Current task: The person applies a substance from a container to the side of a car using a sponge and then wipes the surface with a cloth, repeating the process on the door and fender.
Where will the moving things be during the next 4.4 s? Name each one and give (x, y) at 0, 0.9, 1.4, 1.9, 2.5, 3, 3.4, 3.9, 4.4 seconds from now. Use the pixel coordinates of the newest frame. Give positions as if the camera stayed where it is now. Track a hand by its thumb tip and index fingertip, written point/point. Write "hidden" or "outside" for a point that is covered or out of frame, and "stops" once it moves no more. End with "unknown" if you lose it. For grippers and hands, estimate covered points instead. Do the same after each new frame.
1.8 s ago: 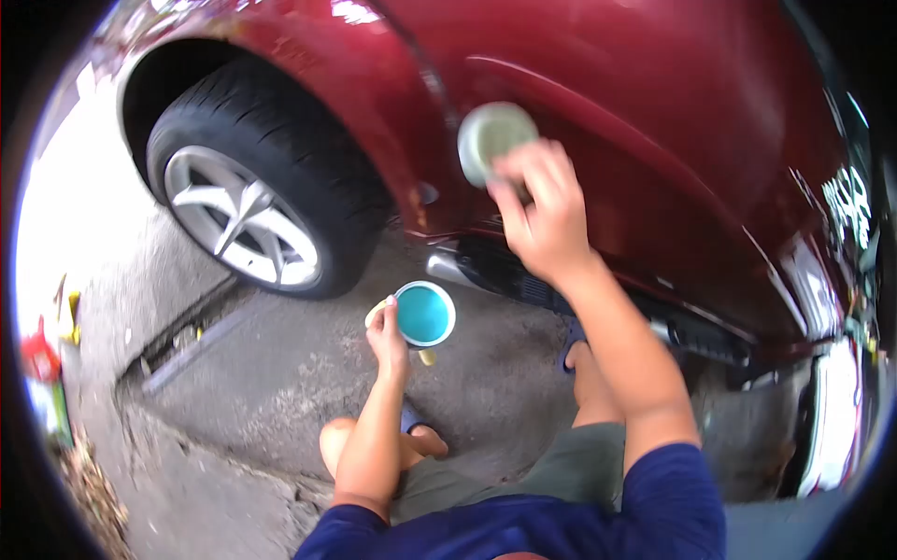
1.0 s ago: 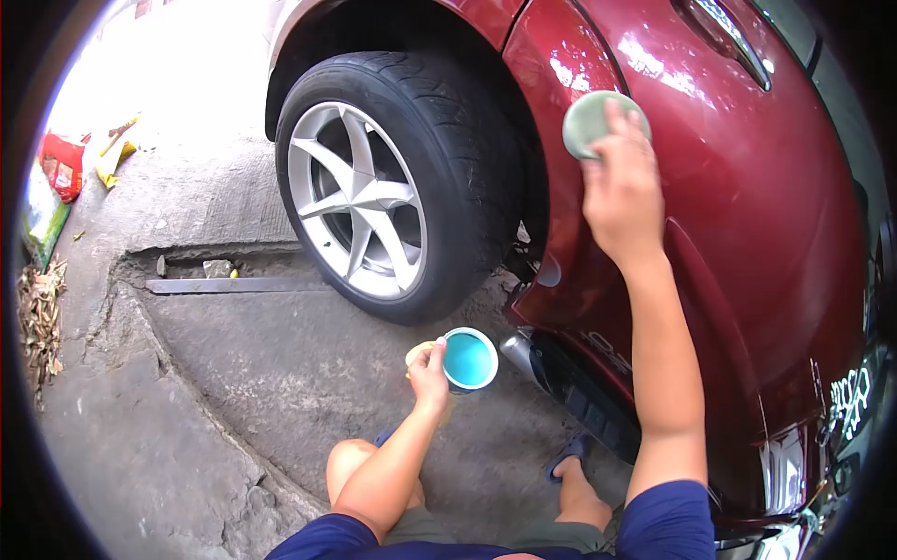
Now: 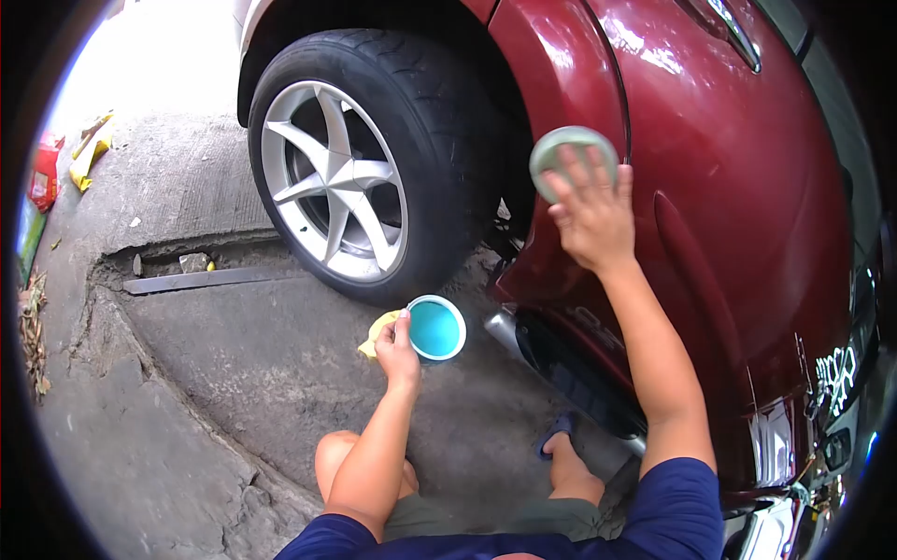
round pale green applicator sponge: (573, 164) (556, 224) (562, 281) (549, 308) (550, 417) (563, 442) (538, 407) (521, 392) (555, 414)
round tin of blue car wax: (433, 328) (443, 332) (434, 330) (445, 334) (534, 413) (554, 440) (536, 410) (519, 395) (550, 412)
yellow microfiber cloth: (378, 335) (395, 328) (426, 377) (433, 377) (516, 456) (515, 435) (524, 457) (468, 400) (525, 453)
left hand: (401, 309)/(408, 319) (414, 314)/(420, 322) (403, 312)/(410, 320) (420, 315)/(423, 324) (522, 390)/(517, 394) (554, 430)/(539, 422) (525, 390)/(522, 395) (497, 374)/(497, 375) (533, 393)/(532, 393)
right hand: (554, 205)/(549, 174) (534, 242)/(539, 217) (544, 297)/(550, 283) (536, 324)/(544, 317) (546, 446)/(553, 437) (548, 468)/(556, 455) (760, 537)/(790, 513) (751, 536)/(780, 521) (553, 446)/(560, 435)

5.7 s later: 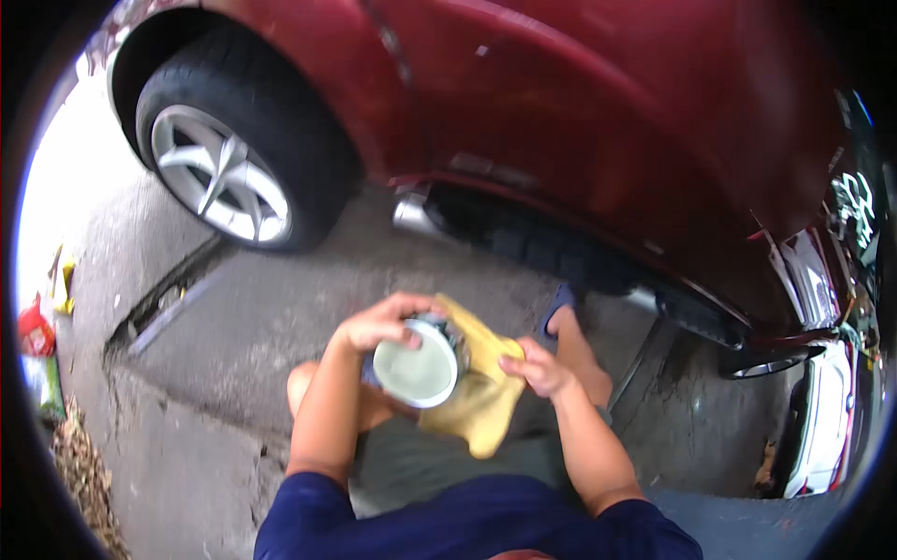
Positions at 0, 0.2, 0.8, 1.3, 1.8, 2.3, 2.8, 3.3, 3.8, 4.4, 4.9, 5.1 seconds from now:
round pale green applicator sponge: (415, 367) (427, 355) hidden hidden (446, 313) (432, 313) (437, 311) (448, 300) (428, 303) (425, 294) (431, 296) hidden
round tin of blue car wax: (419, 361) (434, 348) (465, 306) (448, 251) (442, 302) (427, 299) (432, 298) (443, 287) (422, 290) (420, 282) (427, 282) (433, 276)
yellow microfiber cloth: (479, 385) (588, 334) (550, 92) (575, 141) (396, 43) (631, 68) (601, 53) outside (713, 126) outside outside outside
left hand: (416, 348)/(449, 323) (421, 335)/(455, 307) (501, 344)/(561, 341) (468, 341)/(486, 280) (437, 309)/(440, 256) (421, 310)/(423, 253) (427, 304)/(425, 254) (435, 293)/(440, 241) (419, 298)/(419, 252) (420, 291)/(420, 243) (420, 302)/(430, 250) (428, 291)/(436, 246)
right hand: (501, 361)/(487, 362) (650, 325)/(613, 272) (469, 82)/(497, 40) (604, 123)/(608, 84) (382, 18)/(387, 1) (581, 53)/(603, 12) (635, 56)/(658, 36) outside (745, 98)/(777, 76) unknown

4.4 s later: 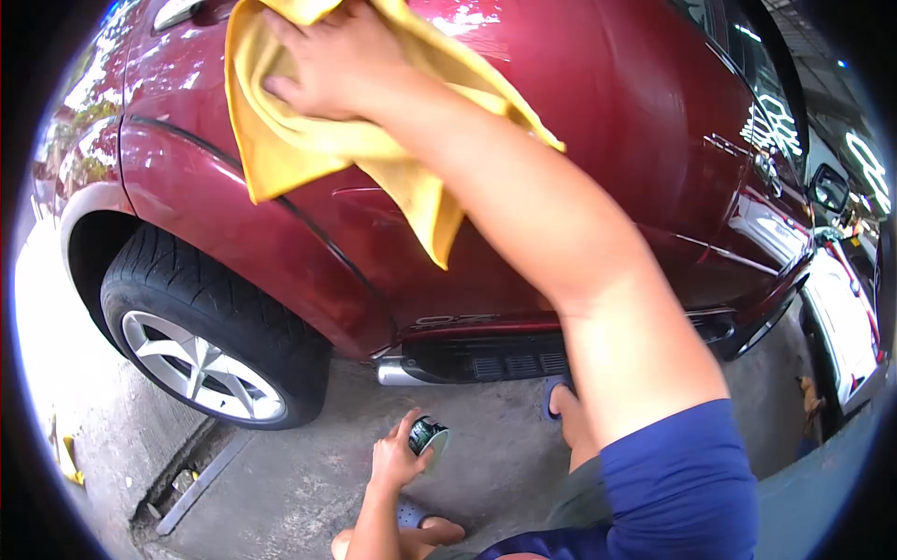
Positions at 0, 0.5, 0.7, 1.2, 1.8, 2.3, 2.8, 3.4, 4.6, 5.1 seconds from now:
round tin of blue car wax: (428, 441) (435, 444) (437, 433) (434, 442) (437, 425) (454, 433) (446, 435) (438, 435) (446, 446) (430, 436)
yellow microfiber cloth: (371, 119) (611, 59) (369, 96) (627, 71) (417, 43) (559, 19) (478, 59) (337, 29) (414, 64) (290, 134)
left hand: (430, 449)/(415, 409) (435, 461)/(427, 417) (437, 447)/(430, 408) (435, 453)/(428, 423) (442, 436)/(433, 407) (452, 444)/(448, 413) (449, 446)/(441, 419) (441, 444)/(434, 416) (449, 458)/(447, 430) (432, 448)/(426, 421)
right hand: (275, 53)/outside (567, 8)/outside outside outside outside outside outside outside outside (222, 88)/(219, 16)

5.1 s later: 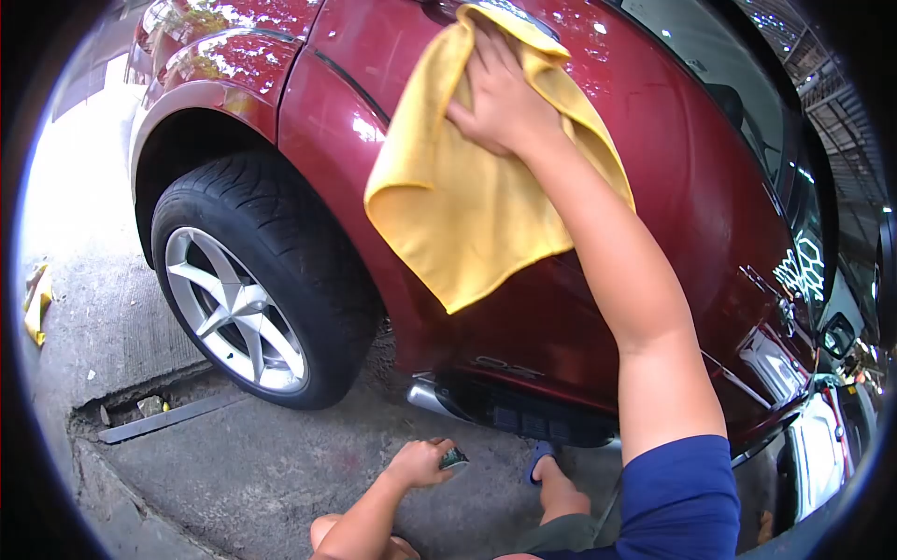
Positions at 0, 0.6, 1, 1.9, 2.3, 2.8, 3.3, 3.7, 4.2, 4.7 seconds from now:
yellow microfiber cloth: (484, 168) (528, 147) (559, 145) (451, 222) (396, 206) (391, 178) (413, 310) (299, 199) (368, 223) (374, 300)
right hand: (443, 94)/(467, 28) (527, 62)/(545, 11) (544, 53)/(548, 15) (440, 186)/(447, 120) (357, 150)/(373, 101) (314, 129)/(337, 68) (394, 302)/(414, 230) (255, 136)/(285, 78) (309, 203)/(333, 180) (384, 297)/(359, 262)

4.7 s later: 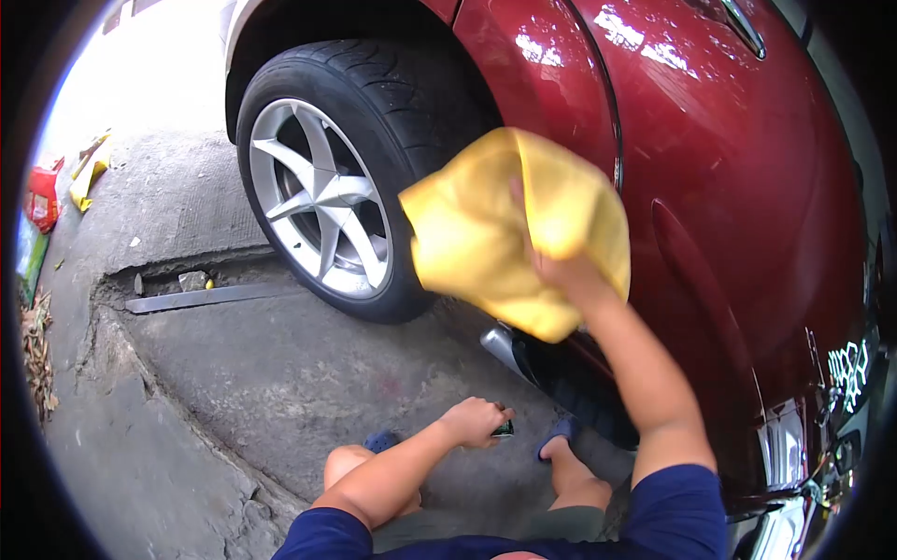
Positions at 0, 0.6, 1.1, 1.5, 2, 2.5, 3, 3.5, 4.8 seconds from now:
round tin of blue car wax: (500, 427) (497, 419) (489, 465) (488, 450) (499, 451) (495, 445) (489, 454) (491, 449) (499, 453)
yellow microfiber cloth: (516, 231) (463, 112) (499, 339) (536, 284) (498, 304) (574, 257) (676, 404) (577, 323) (605, 335)
left hand: (494, 440)/(509, 415) (488, 436)/(504, 411) (478, 472)/(485, 458) (476, 460)/(485, 442) (484, 463)/(493, 446) (487, 458)/(498, 438) stops
right hand: (524, 231)/(516, 183) outside (485, 307)/(515, 297) (522, 258)/(564, 238) (512, 285)/(566, 274) (543, 229)/(586, 179) (677, 353)/(702, 349) (581, 318)/(587, 299) (590, 333)/(601, 310)

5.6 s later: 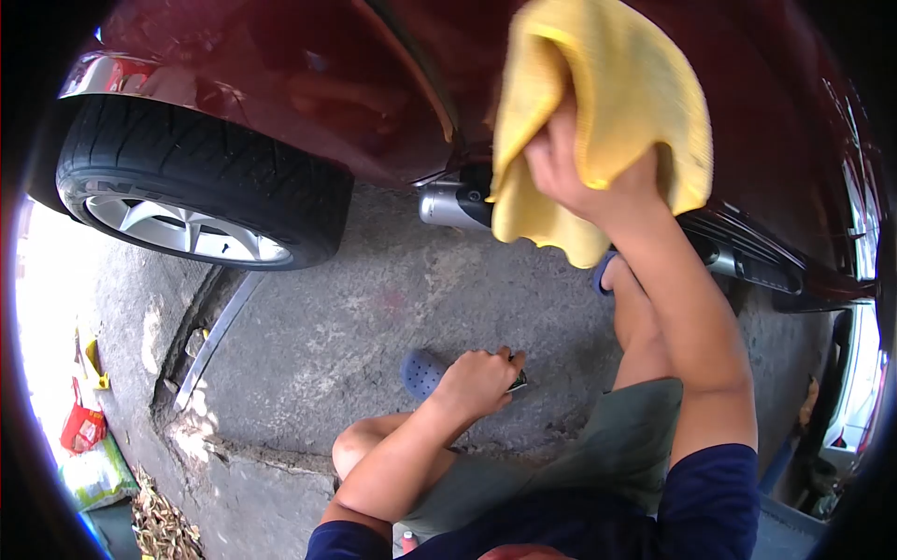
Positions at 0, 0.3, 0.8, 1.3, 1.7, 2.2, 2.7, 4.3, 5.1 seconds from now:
round tin of blue car wax: (516, 379) (517, 378) (522, 385) (512, 378) (515, 390) (514, 383) (451, 384) (514, 393) (512, 381)
yellow microfiber cloth: (600, 126) (530, 131) (725, 161) outside (810, 197) (517, 104) (592, 116) outside (496, 4)
left hand: (505, 397)/(514, 358) (506, 394)/(519, 355) (509, 400)/(522, 361) (504, 392)/(514, 361) (502, 407)/(508, 376) (504, 398)/(509, 372) (492, 397)/(499, 381) (503, 401)/(508, 379) (500, 394)/(505, 375)
right hand: (525, 119)/(525, 67) (508, 156)/(511, 91) (678, 135)/(715, 103) outside (809, 122)/(839, 116) (480, 119)/(483, 34) (577, 134)/(574, 106) outside (464, 4)/outside

